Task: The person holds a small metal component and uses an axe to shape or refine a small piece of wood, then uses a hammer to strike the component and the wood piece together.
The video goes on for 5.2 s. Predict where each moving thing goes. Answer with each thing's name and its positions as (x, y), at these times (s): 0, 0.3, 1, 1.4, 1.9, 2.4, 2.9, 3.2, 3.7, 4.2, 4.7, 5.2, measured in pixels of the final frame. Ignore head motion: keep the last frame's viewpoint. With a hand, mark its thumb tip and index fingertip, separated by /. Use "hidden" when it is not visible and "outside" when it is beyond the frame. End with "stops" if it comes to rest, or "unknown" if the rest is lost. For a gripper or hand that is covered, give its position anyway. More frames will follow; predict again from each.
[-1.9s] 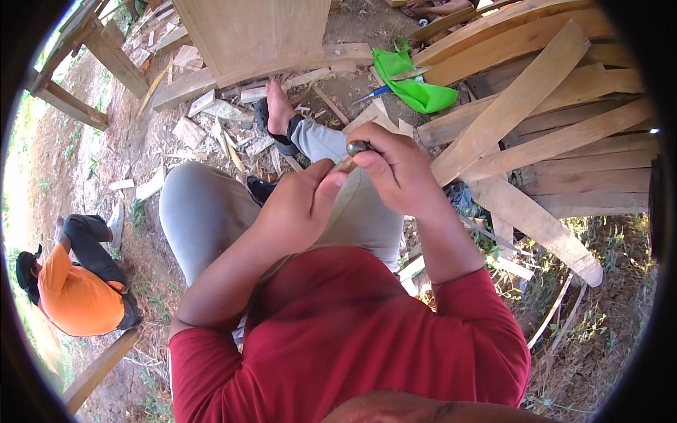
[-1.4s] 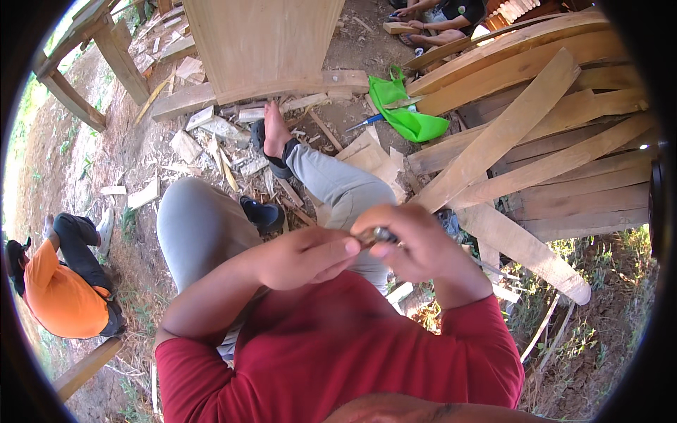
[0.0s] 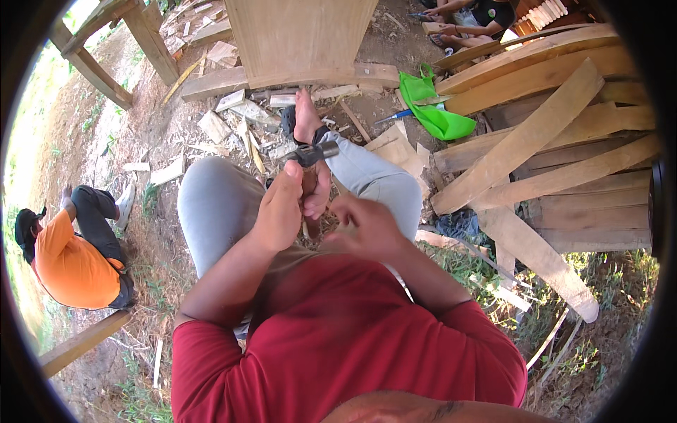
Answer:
small hammer with wooden handle: (310, 174) (330, 198) (311, 233) (316, 236) (332, 232) (335, 242) (274, 170) (268, 162) (271, 140) (202, 147) (133, 139) hidden
left hand: (284, 159)/(325, 184) (302, 199)/(324, 218) (297, 246)/(327, 223) (304, 248)/(335, 221) (324, 245)/(333, 225) (334, 258)/(325, 236) (259, 152)/(270, 175) (263, 144)/(270, 156) (269, 122)/(267, 137) (159, 140)/(189, 153) (97, 137)/(121, 132) unknown
right hand: (332, 230)/(338, 212) (356, 204)/(348, 181) (332, 237)/(325, 220) (336, 242)/(331, 222) (342, 236)/(340, 218) (353, 248)/(349, 232) (380, 223)/(379, 213) (423, 243)/(424, 240) (383, 255)/(384, 253) (396, 255)/(397, 252) (408, 236)/(411, 228) (431, 163)/(434, 160)

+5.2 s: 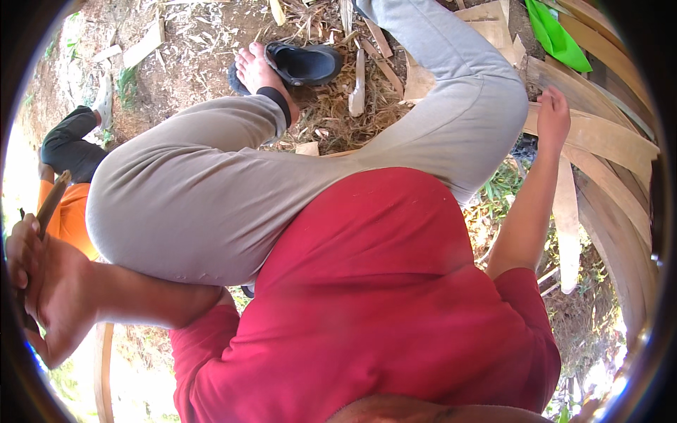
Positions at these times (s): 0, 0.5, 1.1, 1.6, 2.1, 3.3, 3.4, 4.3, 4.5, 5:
small hammer with wooden handle: hidden hidden (35, 232) (41, 237) (45, 246) (51, 230) (56, 224) (188, 364) (409, 336) (538, 262)
small wood sliver: hidden hidden (360, 45) (358, 43) hidden hidden hidden outside outside (537, 393)
right hand: (541, 92)/(544, 87) (377, 80)/(380, 79) (359, 53)/(369, 51) (356, 51)/(363, 48) (363, 31)/(365, 28) (350, 23)/(352, 21) (351, 25)/(354, 25) (549, 31)/(584, 13) (583, 371)/(585, 402) (578, 341)/(575, 390)

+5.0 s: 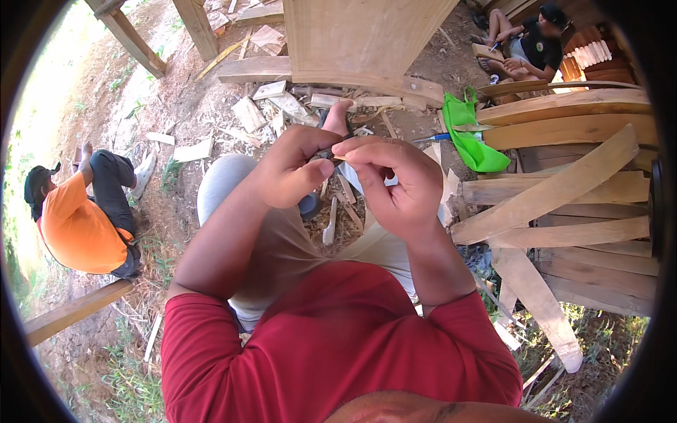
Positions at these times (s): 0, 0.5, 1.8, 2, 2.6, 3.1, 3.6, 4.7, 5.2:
small hammer with wooden handle: (330, 151) (330, 149) (318, 123) (319, 126) (329, 141) (318, 130) (330, 133) (323, 143) (333, 138)
small wood sliver: (337, 159) (336, 160) (354, 134) (351, 135) (350, 139) (350, 138) (353, 148) (355, 154) (363, 147)
left hand: (333, 169)/(341, 160) (331, 168)/(321, 161) (346, 138)/(343, 133) (344, 140)/(341, 134) (343, 145)/(338, 137) (338, 139)/(340, 134) (348, 150)/(346, 143) (350, 144)/(347, 153) (352, 152)/(354, 147)
right hand: (355, 159)/(353, 155) (354, 162)/(350, 161) (355, 145)/(357, 138) (353, 145)/(357, 139) (358, 143)/(363, 139) (356, 140)/(361, 136) (357, 155)/(366, 151) (357, 160)/(365, 154) (366, 157)/(372, 151)

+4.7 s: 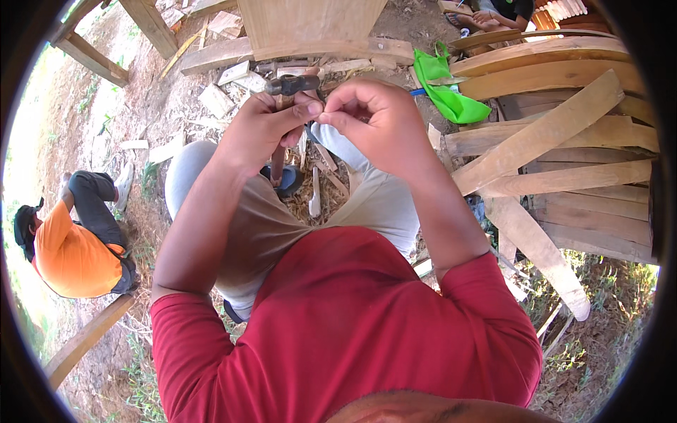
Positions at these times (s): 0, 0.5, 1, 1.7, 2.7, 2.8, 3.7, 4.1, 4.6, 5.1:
small hammer with wooden handle: (286, 106) (295, 99) (289, 98) (302, 110) (286, 96) (287, 97) (295, 106) (301, 122) stops
small wood sliver: (320, 112) (328, 104) (323, 103) (324, 124) (331, 113) (330, 115) (329, 100) (316, 113) (313, 118) (311, 123)
left hand: (314, 102)/(313, 113) (317, 110)/(319, 105) (313, 109)/(313, 105) (319, 130)/(315, 128) (317, 110)/(319, 107) (317, 109)/(318, 107) (313, 121)/(305, 119) (304, 135)/(304, 128) (310, 139)/(296, 129) (318, 133)/(290, 125)
right hand: (324, 117)/(331, 110) (334, 113)/(338, 106) (334, 106)/(332, 96) (329, 128)/(335, 120) (339, 124)/(338, 119) (340, 124)/(339, 120) (349, 106)/(343, 93) (336, 113)/(333, 104) (335, 127)/(327, 115) (331, 133)/(321, 117)

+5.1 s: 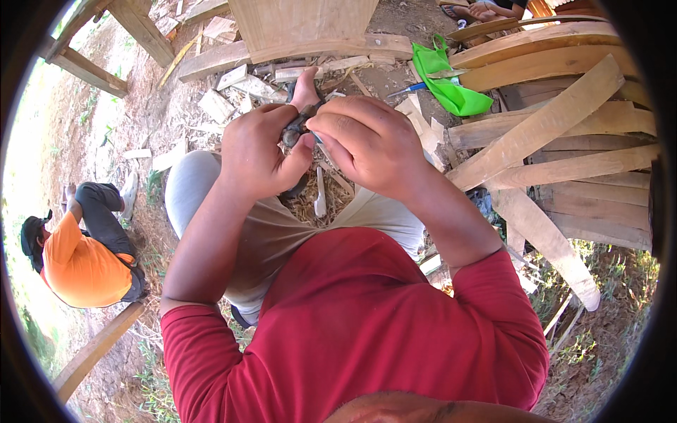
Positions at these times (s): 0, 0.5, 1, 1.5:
small hammer with wooden handle: (298, 128) (297, 135) (240, 153) (190, 175)
left hand: (315, 136)/(287, 128) (321, 147)/(303, 137) (219, 128)/(230, 154) (173, 176)/(191, 182)
right hand: (328, 134)/(316, 120) (322, 142)/(311, 106) (458, 152)/(462, 143) (334, 170)/(330, 165)

